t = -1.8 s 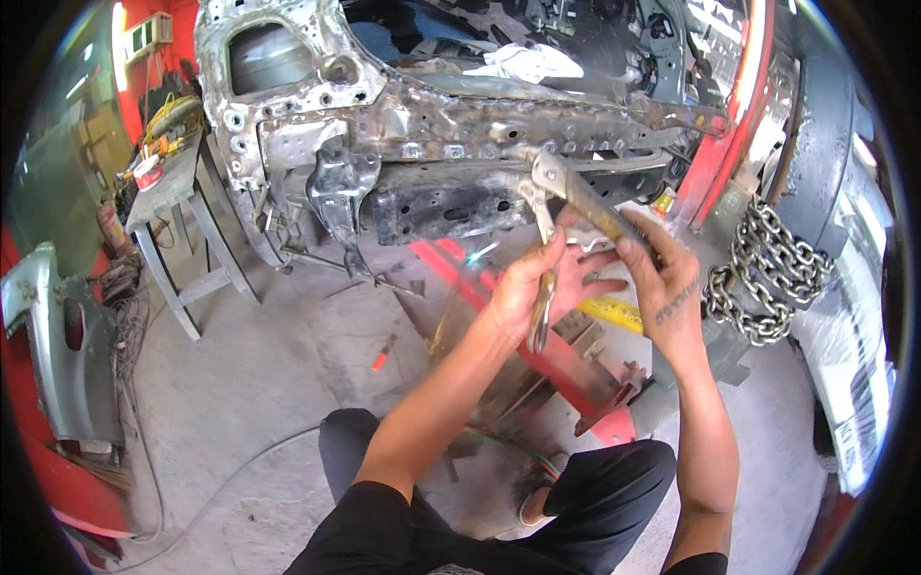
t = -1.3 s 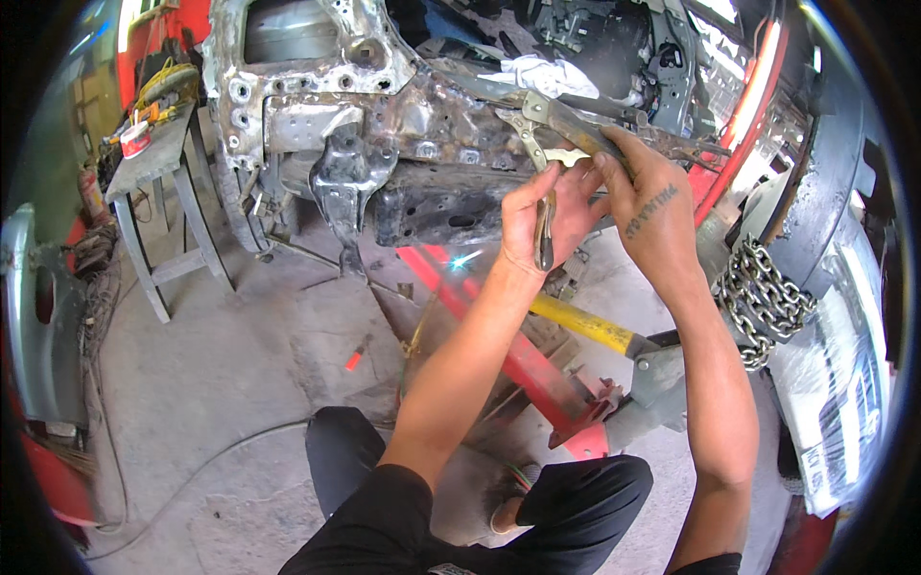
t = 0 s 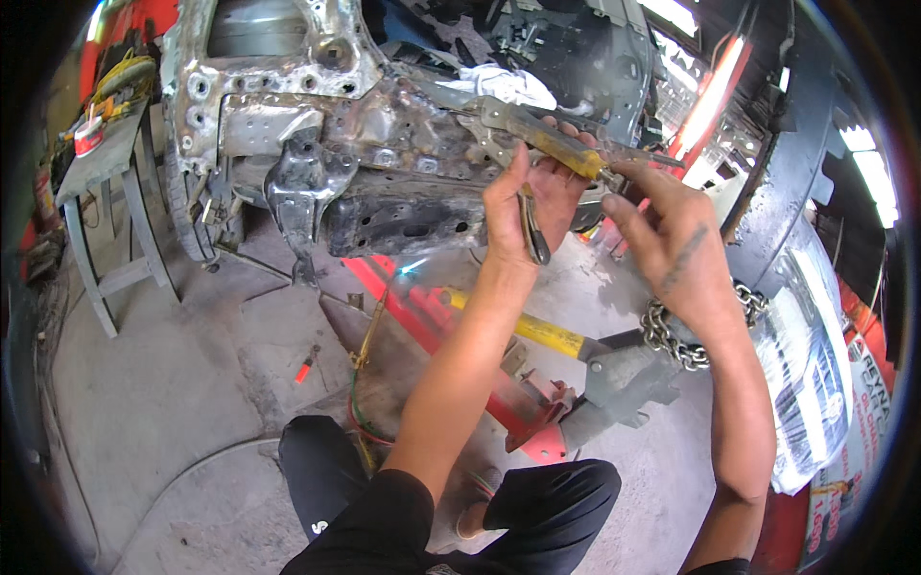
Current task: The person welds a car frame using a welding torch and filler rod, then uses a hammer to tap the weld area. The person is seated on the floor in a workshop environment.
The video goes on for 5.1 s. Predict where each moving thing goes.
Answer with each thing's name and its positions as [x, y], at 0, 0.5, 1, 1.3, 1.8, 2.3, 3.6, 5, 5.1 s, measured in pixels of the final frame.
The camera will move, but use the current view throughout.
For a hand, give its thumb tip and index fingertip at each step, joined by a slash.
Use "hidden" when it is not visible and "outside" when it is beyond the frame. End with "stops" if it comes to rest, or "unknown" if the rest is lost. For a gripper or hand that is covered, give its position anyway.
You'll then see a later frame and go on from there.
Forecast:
left hand: [515, 146]/[552, 119] [511, 149]/[556, 121] [508, 149]/[554, 119] [508, 150]/[556, 121] [509, 144]/[552, 122] [509, 148]/[558, 122] [492, 139]/[549, 115] [516, 147]/[556, 123] [516, 147]/[557, 123]
right hand: [618, 198]/[624, 168] [608, 188]/[623, 199] [608, 195]/[628, 201] [611, 199]/[630, 202] [598, 198]/[617, 193] [612, 199]/[629, 207] [548, 264]/[585, 155] [617, 203]/[632, 206] [622, 206]/[633, 199]

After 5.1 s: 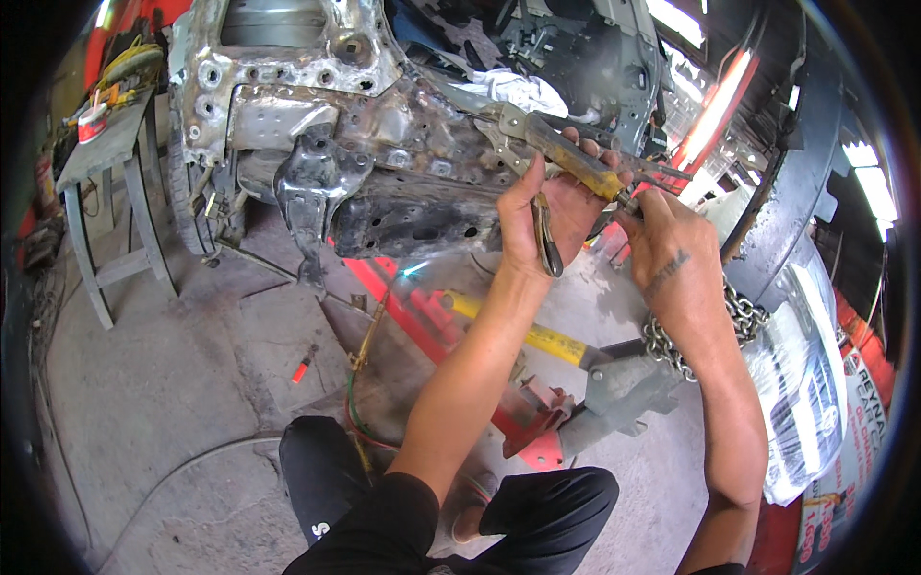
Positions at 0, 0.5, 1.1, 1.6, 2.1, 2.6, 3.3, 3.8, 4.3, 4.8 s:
locking pliers: [532, 137] [527, 134] [532, 137] [526, 133] [541, 141] [559, 157] [582, 173] stops
brass welding torch: [366, 339] [366, 339] [366, 339] [366, 339] [366, 339] [366, 339] [366, 339] [366, 339] [356, 334] [373, 382]
left hand: [532, 152]/[574, 130] [522, 144]/[565, 130] [524, 136]/[571, 136] [523, 132]/[567, 128] [530, 124]/[573, 132] [531, 143]/[593, 168] [352, 432]/[346, 439] [345, 364]/[339, 361] [354, 340]/[346, 336] [373, 392]/[366, 397]
right hand: [634, 216]/[645, 210] [587, 246]/[630, 171] [572, 270]/[618, 167] [570, 269]/[614, 163] [587, 254]/[616, 160] [604, 247]/[631, 170] [456, 474]/[444, 447] [494, 453]/[485, 433] [484, 453]/[475, 432] [399, 465]/[410, 420]

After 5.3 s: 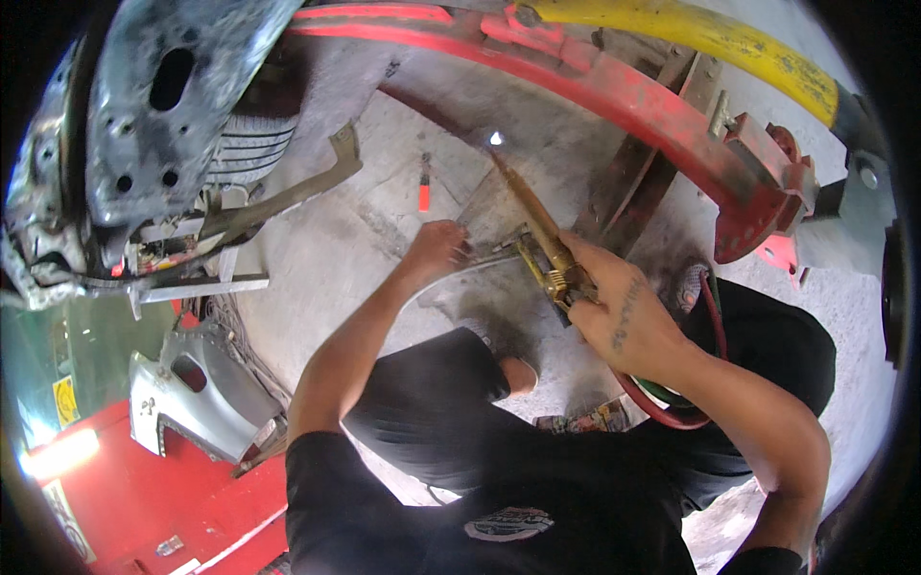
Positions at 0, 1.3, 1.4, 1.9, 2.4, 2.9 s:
brass welding torch: [535, 218] [737, 296] [751, 330] hidden hidden hidden
thin filler rod: hidden [469, 341] [479, 371] [234, 458] [143, 392] [152, 323]
left hand: [463, 229]/[465, 235] [459, 302]/[463, 294] [463, 338]/[466, 324] [283, 507]/[238, 459] [194, 441]/[152, 408] [173, 372]/[157, 344]
right hand: [583, 306]/[560, 232] [679, 436]/[716, 320] [679, 452]/[727, 370] [619, 562]/[683, 448] [513, 510]/[459, 351] [452, 489]/[364, 296]

